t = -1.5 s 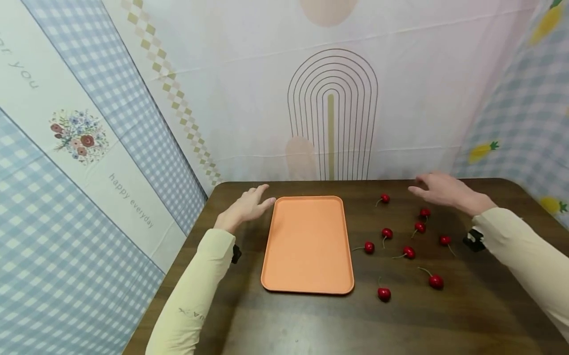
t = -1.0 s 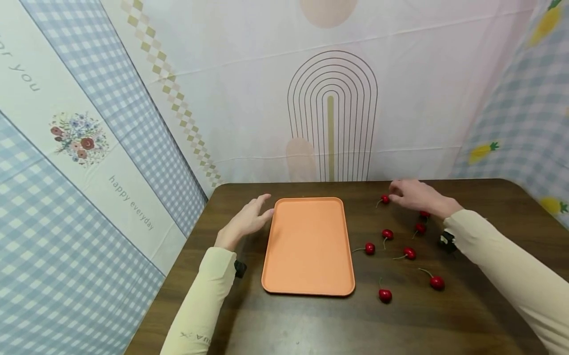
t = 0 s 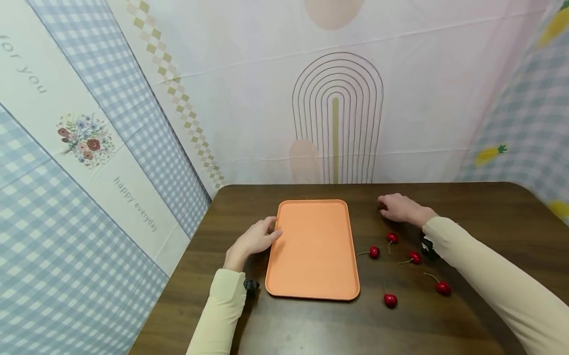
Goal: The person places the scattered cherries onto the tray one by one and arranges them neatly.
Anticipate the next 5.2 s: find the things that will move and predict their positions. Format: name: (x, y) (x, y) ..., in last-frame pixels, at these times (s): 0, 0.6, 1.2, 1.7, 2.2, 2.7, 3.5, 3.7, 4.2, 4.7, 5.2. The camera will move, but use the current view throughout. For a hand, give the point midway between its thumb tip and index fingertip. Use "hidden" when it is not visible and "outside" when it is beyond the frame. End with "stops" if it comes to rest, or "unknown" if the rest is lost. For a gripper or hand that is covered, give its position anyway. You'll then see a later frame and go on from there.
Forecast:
red cherry: hidden hidden (390, 202) (370, 199) (345, 200) (322, 209) (304, 223) (303, 223) stops
right hand: (382, 209) (388, 210) (396, 211) (381, 206) (357, 208) (335, 215) (318, 225) (316, 227) (312, 230) (315, 224) (330, 225)

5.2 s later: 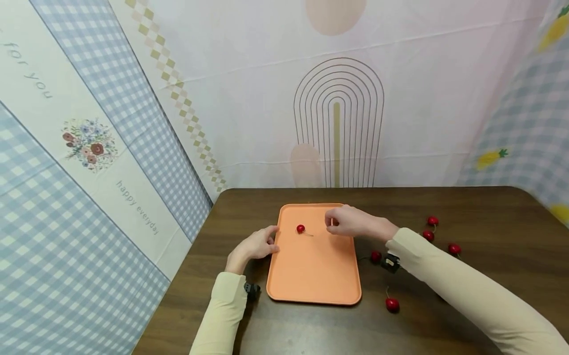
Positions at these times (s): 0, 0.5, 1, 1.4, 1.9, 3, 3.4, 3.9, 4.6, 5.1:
red cherry: (375, 257) (375, 257) hidden hidden hidden (331, 237) (324, 236) (324, 228) (318, 229) (318, 228)
right hand: (330, 229) (348, 239) (363, 252) (368, 253) (367, 254) (333, 229) (327, 226) (326, 220) (335, 230) (334, 233)

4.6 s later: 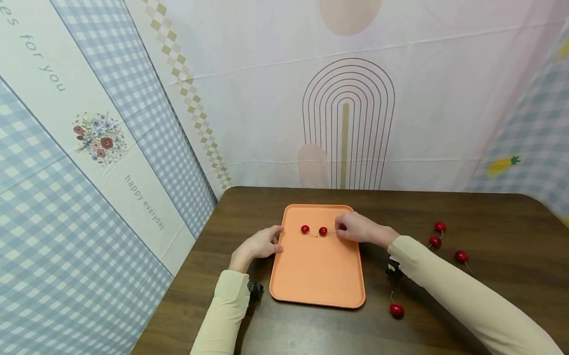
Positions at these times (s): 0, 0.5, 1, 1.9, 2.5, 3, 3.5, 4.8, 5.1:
red cherry: (397, 311) (397, 311) (397, 311) (397, 311) (397, 311) (397, 311) (396, 310) (363, 268) (353, 253)
right hand: (340, 232) (338, 236) (339, 234) (361, 243) (382, 269) (391, 291) (393, 300) (376, 275) (365, 261)

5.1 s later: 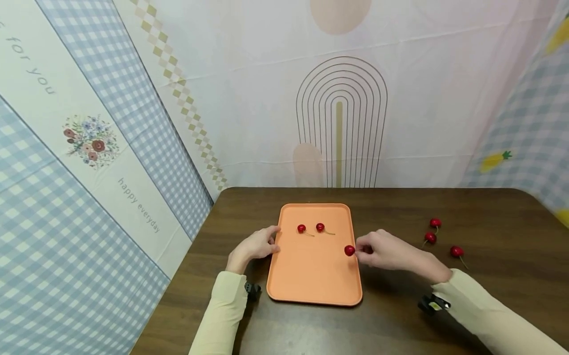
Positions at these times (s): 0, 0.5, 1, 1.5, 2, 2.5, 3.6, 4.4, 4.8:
red cherry: (349, 250) (343, 236) (339, 232) stops
right hand: (361, 258) (351, 242) (346, 237) (345, 236) (346, 235) (352, 229) (396, 251) (432, 280) (437, 284)

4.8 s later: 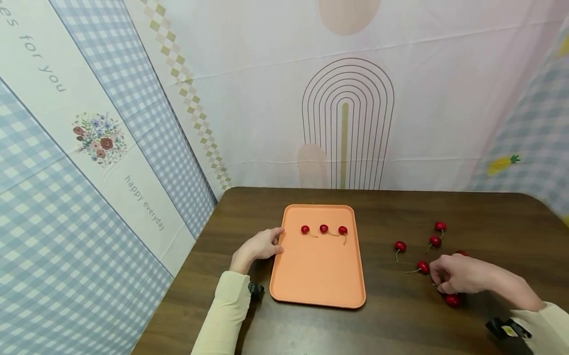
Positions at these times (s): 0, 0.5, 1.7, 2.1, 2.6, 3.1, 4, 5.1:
red cherry: (453, 300) (454, 300) (379, 247) (357, 244) (345, 249) stops
right hand: (442, 288) (442, 286) (369, 238) (347, 237) (334, 245) (334, 246) (387, 250) (417, 270)

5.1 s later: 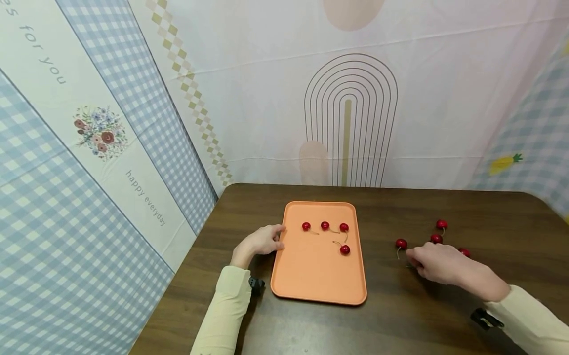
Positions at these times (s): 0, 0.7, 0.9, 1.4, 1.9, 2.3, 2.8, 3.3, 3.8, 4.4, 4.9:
red cherry: hidden (374, 244) (363, 241) (339, 236) (328, 244) stops
right hand: (418, 267) (374, 240) (362, 237) (337, 232) (324, 239) (320, 244) (324, 235) (347, 226) (377, 232) (398, 253) (402, 257)

